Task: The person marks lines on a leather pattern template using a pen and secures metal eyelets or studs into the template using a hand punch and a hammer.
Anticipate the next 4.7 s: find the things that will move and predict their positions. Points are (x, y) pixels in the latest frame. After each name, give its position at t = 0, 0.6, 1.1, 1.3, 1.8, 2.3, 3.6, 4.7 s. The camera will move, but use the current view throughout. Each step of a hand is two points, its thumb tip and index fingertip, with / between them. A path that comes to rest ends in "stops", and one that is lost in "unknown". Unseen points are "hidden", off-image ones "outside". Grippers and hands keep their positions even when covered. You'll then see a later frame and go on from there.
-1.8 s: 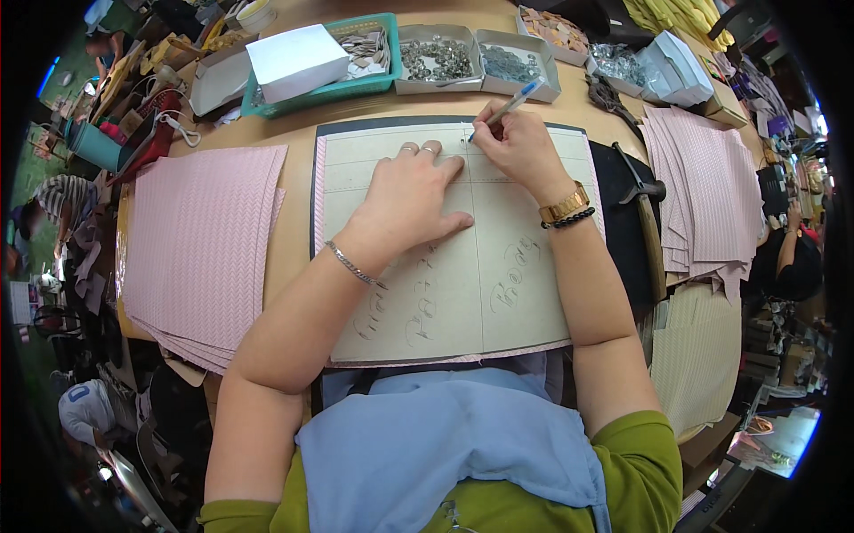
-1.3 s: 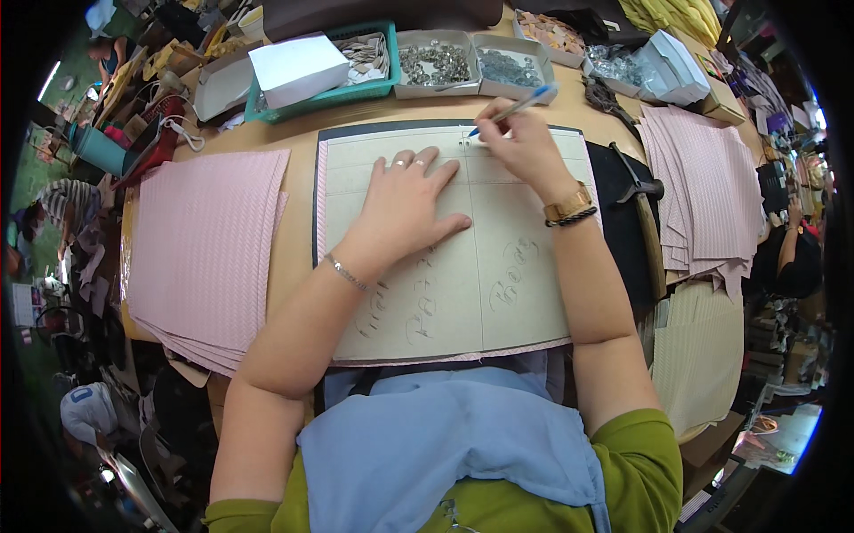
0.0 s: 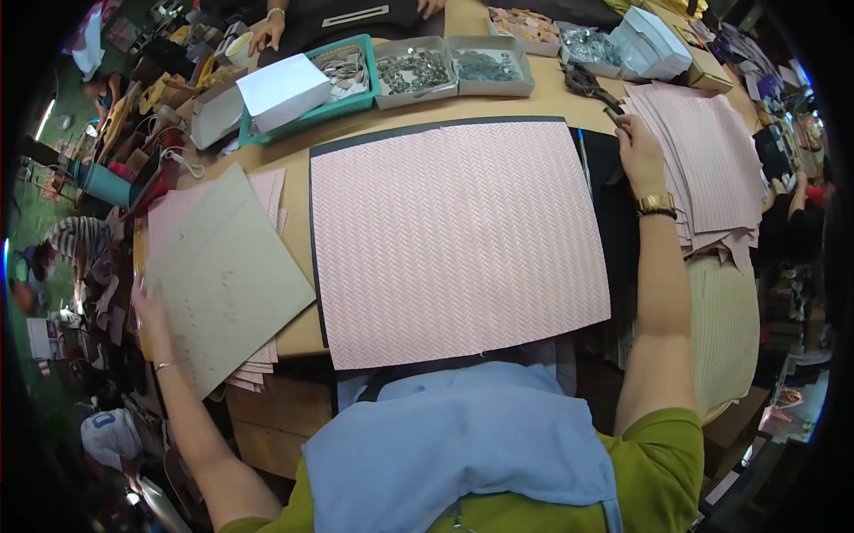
metal hand punch: (615, 119) (434, 135) (432, 122) (438, 124) (443, 128) (448, 127) (445, 126) (294, 231)
wooden-handled hammer: (642, 206) (642, 206) (642, 206) (642, 206) (642, 206) (640, 201) (554, 124) hidden
pink woven-texture leather sheet: (460, 240) (460, 240) (460, 240) (460, 240) (460, 240) (460, 240) (460, 240) (530, 185)
left hand: (154, 287)/(143, 275) (435, 132)/(438, 124) (436, 121)/(432, 110) (441, 126)/(440, 113) (448, 131)/(447, 118) (454, 130)/(450, 120) (449, 128)/(444, 123) (301, 225)/(312, 219)
right hand: (613, 127)/(619, 115) (500, 180)/(508, 163) (508, 174)/(512, 165) (508, 175)/(512, 167) (508, 173)/(512, 167) (633, 203)/(648, 195) (564, 159)/(572, 141) (667, 148)/(666, 140)

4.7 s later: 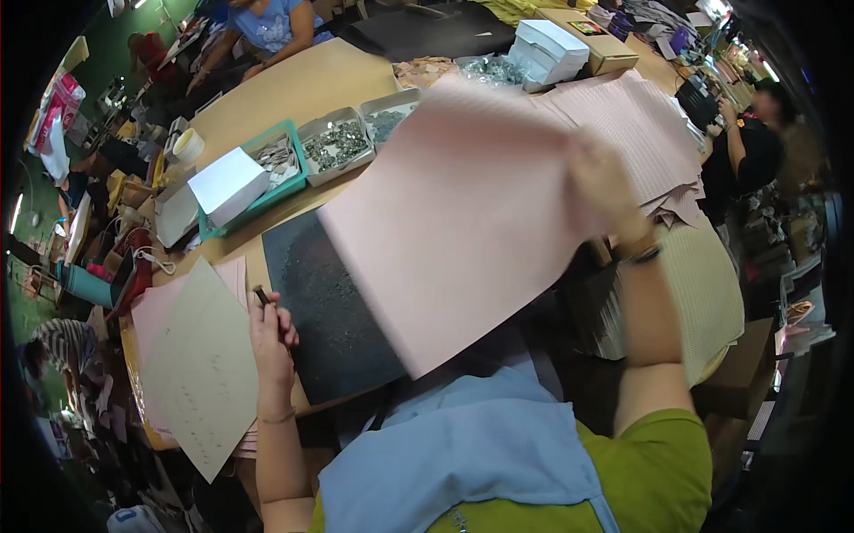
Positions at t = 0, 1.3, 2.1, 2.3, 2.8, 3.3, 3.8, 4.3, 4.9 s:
blue ballpoint pen: (504, 179) (504, 179) (504, 179) (504, 179) (504, 179) (504, 179) (503, 166) (510, 151) (239, 370)
cardboard pattern template: (200, 366) (209, 356) (188, 309) (246, 326) (291, 319) (395, 243) (361, 251) stops
metal hand punch: (266, 304) (272, 380) (222, 432) (300, 423) (349, 390) (167, 419) (262, 372) (385, 275) (373, 289)
pink woven-texture leather sheet: (460, 220) (629, 137) stops
left hand: (271, 298)/(279, 291) (273, 380)/(261, 367) (206, 399)/(202, 397) (280, 394)/(281, 393) (355, 388)/(337, 374) (167, 421)/(166, 409) (258, 366)/(255, 351) (389, 283)/(384, 258) (256, 368)/(245, 353)
right hand: (579, 146)/(579, 139) (517, 172)/(521, 160) (491, 166)/(496, 152) (398, 233)/(388, 236) (380, 294)/(366, 273) (530, 204)/(520, 190) (512, 180)/(521, 156) (528, 166)/(529, 156) (363, 309)/(358, 293)

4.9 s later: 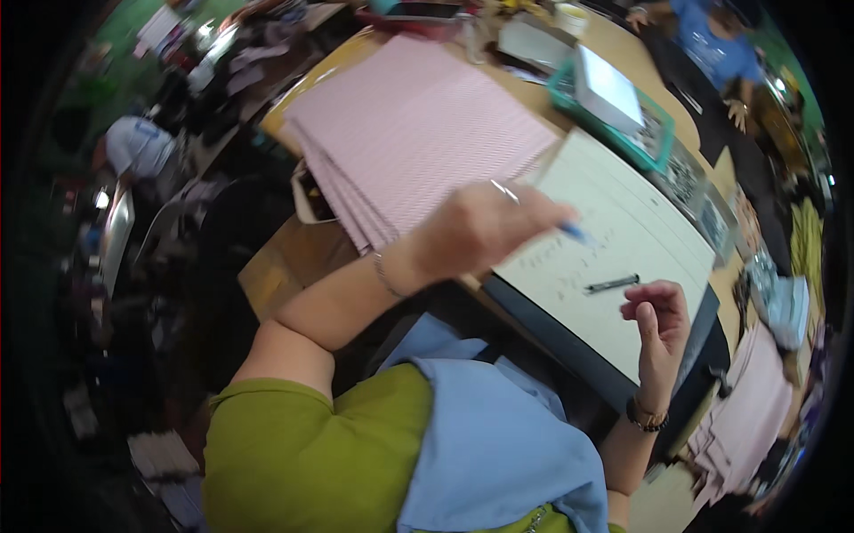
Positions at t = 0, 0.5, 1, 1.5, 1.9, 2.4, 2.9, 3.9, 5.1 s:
blue ballpoint pen: (571, 229) (254, 182) (297, 190) (318, 190) (332, 201) hidden hidden hidden hidden
cardboard pattern template: (618, 247) (618, 247) (618, 247) (618, 247) (618, 247) (618, 247) (618, 247) (610, 264) (730, 263)
metal hand punch: (612, 284) (612, 284) (612, 284) (612, 284) (612, 284) (612, 284) (612, 284) (703, 342) (708, 350)
pink woven-texture leather sheet: (416, 133) (416, 133) (408, 104) (405, 105) (403, 105) (403, 104) (428, 122) stops
stack of pink leather sheets: (408, 143) (408, 143) (400, 118) (398, 120) (397, 121) (396, 122) (421, 133) stops
left hand: (529, 227)/(553, 213) (254, 175)/(226, 155) (288, 184)/(273, 167) (317, 188)/(311, 174) (326, 198)/(330, 192) (338, 208)/(339, 201) (345, 177)/(343, 167) (506, 215)/(509, 190) (482, 179)/(463, 133)
right hand: (632, 300)/(639, 288) (405, 255)/(382, 212) (425, 153)/(426, 137) (426, 162)/(431, 154) (426, 164)/(429, 156) (423, 167)/(425, 150) (436, 245)/(437, 203) (704, 335)/(711, 326) (738, 395)/(744, 377)

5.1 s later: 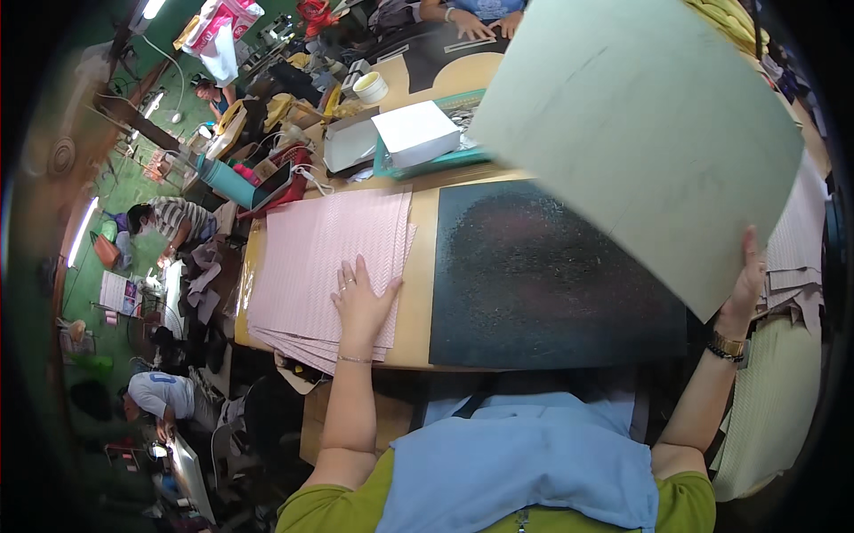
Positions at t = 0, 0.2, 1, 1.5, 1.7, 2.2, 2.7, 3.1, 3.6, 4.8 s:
cardboard pattern template: (647, 133) (730, 118) (731, 156) (685, 164) (612, 246) (577, 275) (549, 274) (551, 276) (564, 270) (558, 280)
pink woven-texture leather sheet: (330, 266) (333, 267) (520, 283) (549, 283) (452, 278) (435, 289) (421, 307) (421, 290) (432, 290) (573, 388)
left hand: (392, 279)/(355, 257) (381, 277)/(363, 264) (499, 373)/(545, 348) (564, 322)/(564, 269) (436, 255)/(420, 230) (432, 278)/(430, 265) (442, 255)/(440, 250) (433, 251)/(432, 248) (439, 252)/(438, 250) (441, 258)/(435, 238)
right hand: (748, 233)/(741, 210) (779, 239)/(767, 216) (790, 248)/(782, 230) (774, 233)/(759, 216) (718, 261)/(714, 239) (672, 272)/(684, 222) (651, 274)/(666, 231) (656, 286)/(671, 257) (671, 271)/(684, 245) (653, 272)/(669, 236)

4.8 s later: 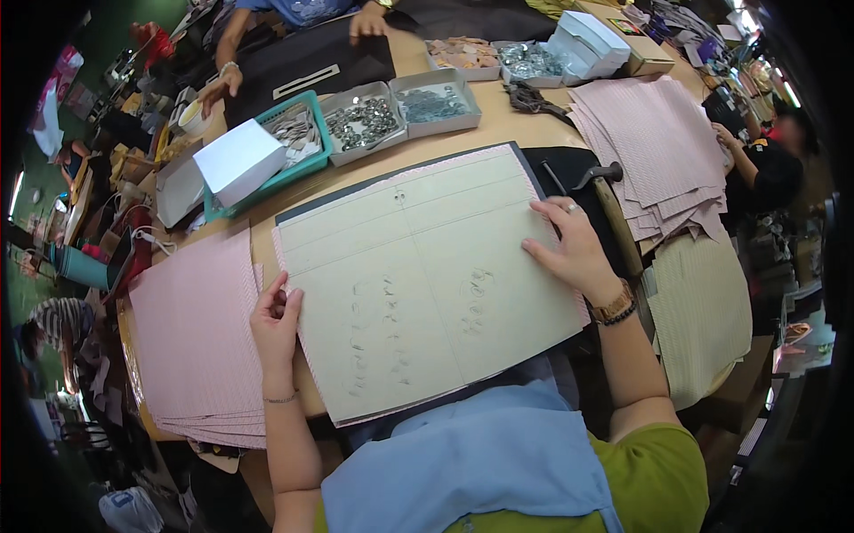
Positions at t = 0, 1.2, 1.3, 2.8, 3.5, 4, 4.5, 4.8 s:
metal hand punch: (555, 180) hidden hidden hidden hidden (548, 176) (421, 149) (406, 165)
left hand: (299, 293)/(286, 273) (307, 292)/(294, 272) (307, 292)/(294, 272) (301, 254)/(287, 220) (420, 282)/(379, 205) (415, 280)/(396, 202) (420, 244)/(407, 210) (420, 241)/(408, 211)
right hand: (529, 242)/(538, 201) (504, 200)/(508, 162) (504, 200)/(508, 162) (496, 204)/(506, 166) (500, 195)/(506, 160) (550, 183)/(554, 165) (420, 149)/(423, 148) (399, 167)/(411, 161)

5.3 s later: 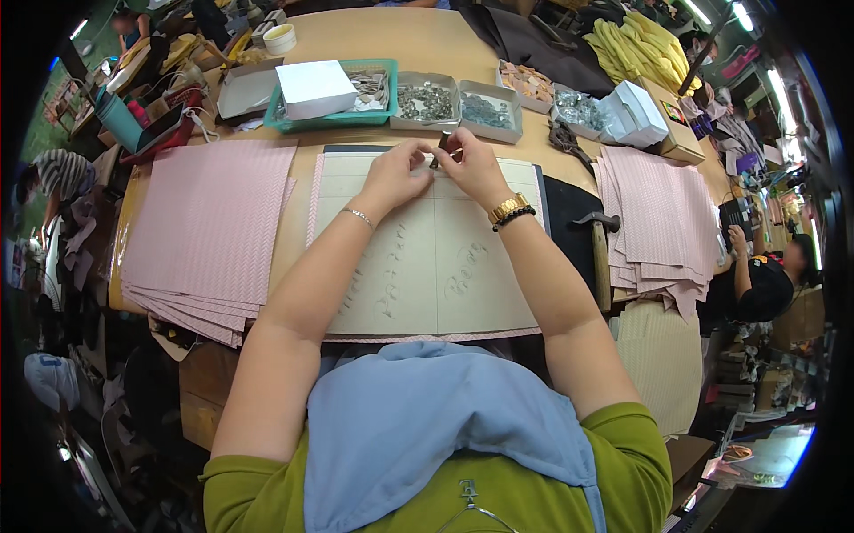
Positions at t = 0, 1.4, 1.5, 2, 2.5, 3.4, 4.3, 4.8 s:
metal hand punch: (439, 151) (435, 148) (436, 147) (335, 139) (293, 218) (307, 215) (252, 219) (291, 197)
wooden-handled hammer: (600, 253) (468, 131) (494, 127) (591, 228) stops
pink woven-texture leather sheet: (434, 337) (434, 337) (434, 337) (434, 337) (554, 289) (653, 216) (660, 214) (660, 214)
pink woven-texture leather sheet: (207, 220) (207, 220) (207, 220) (207, 220) (207, 220) (207, 220) (207, 224) (236, 226)
left hand: (433, 172)/(424, 152) (441, 163)/(433, 161) (439, 162)/(430, 162) (347, 148)/(351, 147) (313, 224)/(304, 224) (323, 221)/(319, 224) (259, 228)/(247, 219) (305, 210)/(306, 192)
right hand: (435, 151)/(448, 147) (479, 145)/(488, 132) (503, 147)/(512, 132) (552, 243)/(558, 222) (535, 232)/(537, 229) (592, 229)/(610, 211) (541, 248)/(552, 219) (546, 252)/(542, 237)

